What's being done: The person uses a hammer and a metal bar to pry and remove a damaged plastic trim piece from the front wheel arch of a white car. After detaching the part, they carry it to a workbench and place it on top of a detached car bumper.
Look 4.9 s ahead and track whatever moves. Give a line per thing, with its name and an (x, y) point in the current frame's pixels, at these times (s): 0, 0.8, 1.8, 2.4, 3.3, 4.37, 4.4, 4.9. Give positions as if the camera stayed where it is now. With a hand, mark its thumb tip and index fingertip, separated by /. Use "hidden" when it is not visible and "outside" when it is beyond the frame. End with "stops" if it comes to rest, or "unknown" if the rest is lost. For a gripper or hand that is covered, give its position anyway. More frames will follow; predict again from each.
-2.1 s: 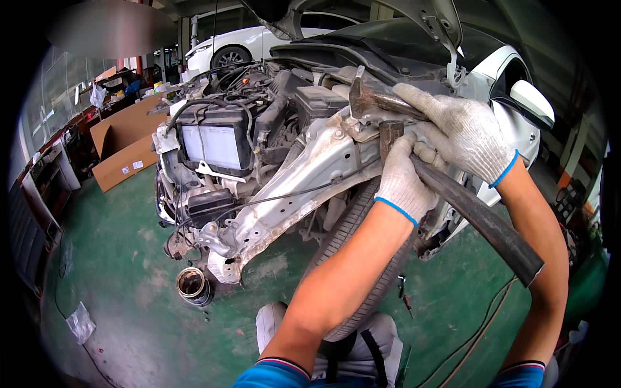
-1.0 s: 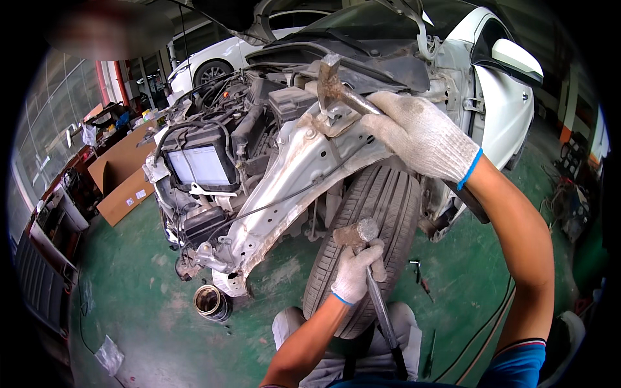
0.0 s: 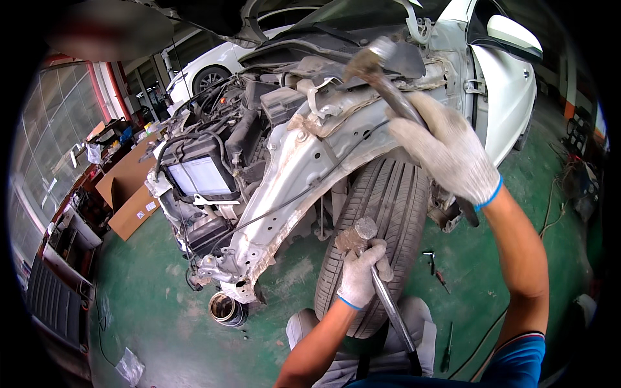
pick hammer with a slim pointed head: (412, 121) (426, 157) (429, 228) (430, 230) (438, 142) (456, 302) (452, 314) (443, 354)
right hand: (399, 133)/(402, 124) (378, 168)/(384, 158) (409, 222)/(401, 222) (413, 227)/(403, 226) (415, 138)/(426, 141) (449, 298)/(453, 295) (447, 316)/(450, 314) (440, 323)/(443, 320)

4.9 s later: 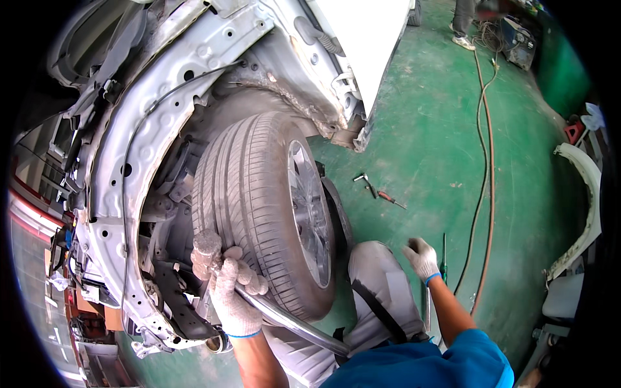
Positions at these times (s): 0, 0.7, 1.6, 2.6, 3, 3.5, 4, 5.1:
small sledgehammer with a steel handle: (272, 310) (430, 237) (410, 238) stops
long black plastic trim piece: (339, 215) (339, 215) (339, 215) (344, 225) (405, 277) hidden hidden hidden
left hand: (227, 262)/(236, 251) (287, 246)/(263, 221) (284, 250)/(258, 224) (294, 261)/(263, 240) (291, 267)/(268, 234) (509, 258)/(453, 220) unknown
right hand: (406, 255)/(409, 248) (423, 252)/(428, 253) (358, 231)/(368, 223) (362, 273)/(365, 273) outside/(415, 383) outside unknown

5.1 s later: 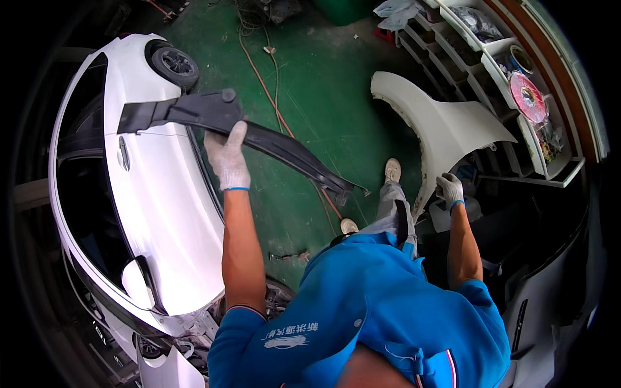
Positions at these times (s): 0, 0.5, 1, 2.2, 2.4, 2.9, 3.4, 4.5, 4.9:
long black plastic trim piece: (238, 131) (285, 93) (313, 42) (339, 7) (378, 35) (415, 137) (451, 151) (409, 185) (386, 196)
white car fender panel: (441, 131) (443, 124) (442, 131) (369, 158) (355, 169) (341, 163) (341, 162) (342, 166) (330, 151)
left hand: (241, 125)/(222, 115) (216, 71)/(228, 48) (288, 40)/(288, 29) (349, 12)/outside (380, 35)/(393, 21) (402, 144)/(421, 137) (427, 162)/(438, 145) (381, 186)/(389, 182) (365, 177)/(372, 179)
right hand: (437, 178)/(438, 175) (430, 126)/(430, 127) (456, 162)/(454, 166) (381, 192)/(378, 190) (357, 193)/(353, 190) (327, 181)/(335, 181) (325, 184)/(333, 181) (332, 180)/(339, 179) (324, 181)/(335, 178)

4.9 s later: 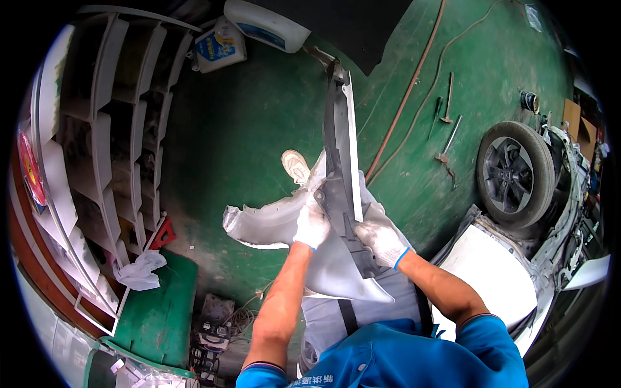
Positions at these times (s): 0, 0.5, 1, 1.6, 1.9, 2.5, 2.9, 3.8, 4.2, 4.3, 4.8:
long black plastic trim piece: (340, 175) (331, 180) (327, 173) (337, 178) (338, 171) (335, 169) (336, 167) (339, 166) stops
white car fender panel: (325, 241) (312, 240) (309, 240) (323, 242) (323, 234) (321, 231) (321, 228) (326, 235) (327, 235) (327, 235) (330, 229)
left hand: (330, 200)/(325, 183) (329, 180)/(325, 180) (328, 189)/(323, 181) (340, 186)/(334, 171) (341, 178)/(337, 172) (338, 176)/(334, 168) (336, 180)/(329, 171) (343, 177)/(339, 173) (344, 176)/(338, 172) stops
right hand: (367, 246)/(356, 236) (363, 243)/(355, 235) (366, 245)/(355, 228) (366, 244)/(359, 225) (368, 245)/(361, 224) (365, 250)/(363, 226) (364, 252)/(361, 226) (364, 255)/(366, 230) (363, 255)/(365, 233) (364, 255)/(365, 233) (363, 268)/(368, 239)

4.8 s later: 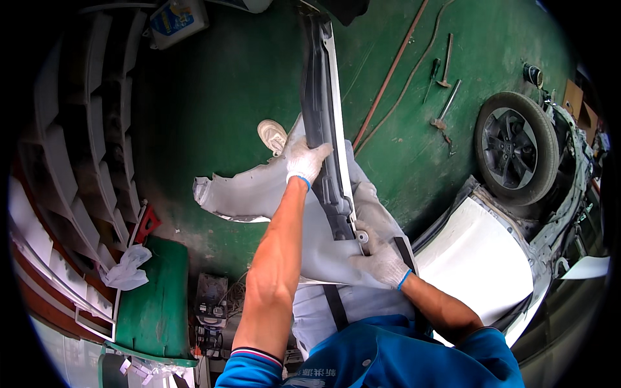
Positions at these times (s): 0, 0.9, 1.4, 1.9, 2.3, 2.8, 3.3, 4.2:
long black plastic trim piece: (323, 134) (324, 131) (322, 132) (323, 127) (329, 137) (400, 138) (505, 264) (518, 251)
white car fender panel: (312, 213) (314, 214) (316, 217) (311, 212) (294, 207) (311, 238) (428, 305) (504, 259)
left hand: (329, 146)/(321, 143) (331, 140)/(325, 138) (330, 135)/(319, 137) (321, 126)/(302, 128) (241, 239)/(245, 216) (273, 267)/(267, 244) (307, 281)/(315, 260) (476, 251)/(477, 245)
right hand: (352, 258)/(357, 223) (356, 262)/(358, 223) (357, 264)/(358, 225) (356, 264)/(357, 224) (353, 272)/(348, 227) (397, 339)/(394, 295) (461, 349)/(461, 341) (504, 293)/(500, 288)

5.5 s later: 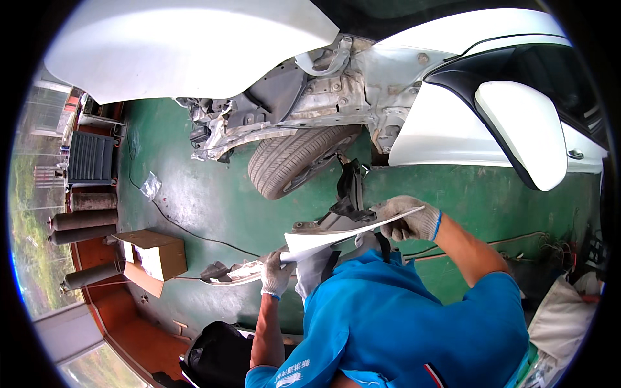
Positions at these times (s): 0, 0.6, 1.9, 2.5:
long black plastic trim piece: (349, 192) (327, 175) (339, 173) hidden
white car fender panel: (330, 238) (298, 205) (305, 200) (308, 180)
left hand: (295, 265)/(290, 256) (274, 216)/(268, 209) (280, 204)/(278, 197) (289, 182)/(283, 179)
right hand: (379, 212)/(385, 221) (352, 194)/(351, 200) (355, 195)/(352, 213) (372, 205)/(366, 211)

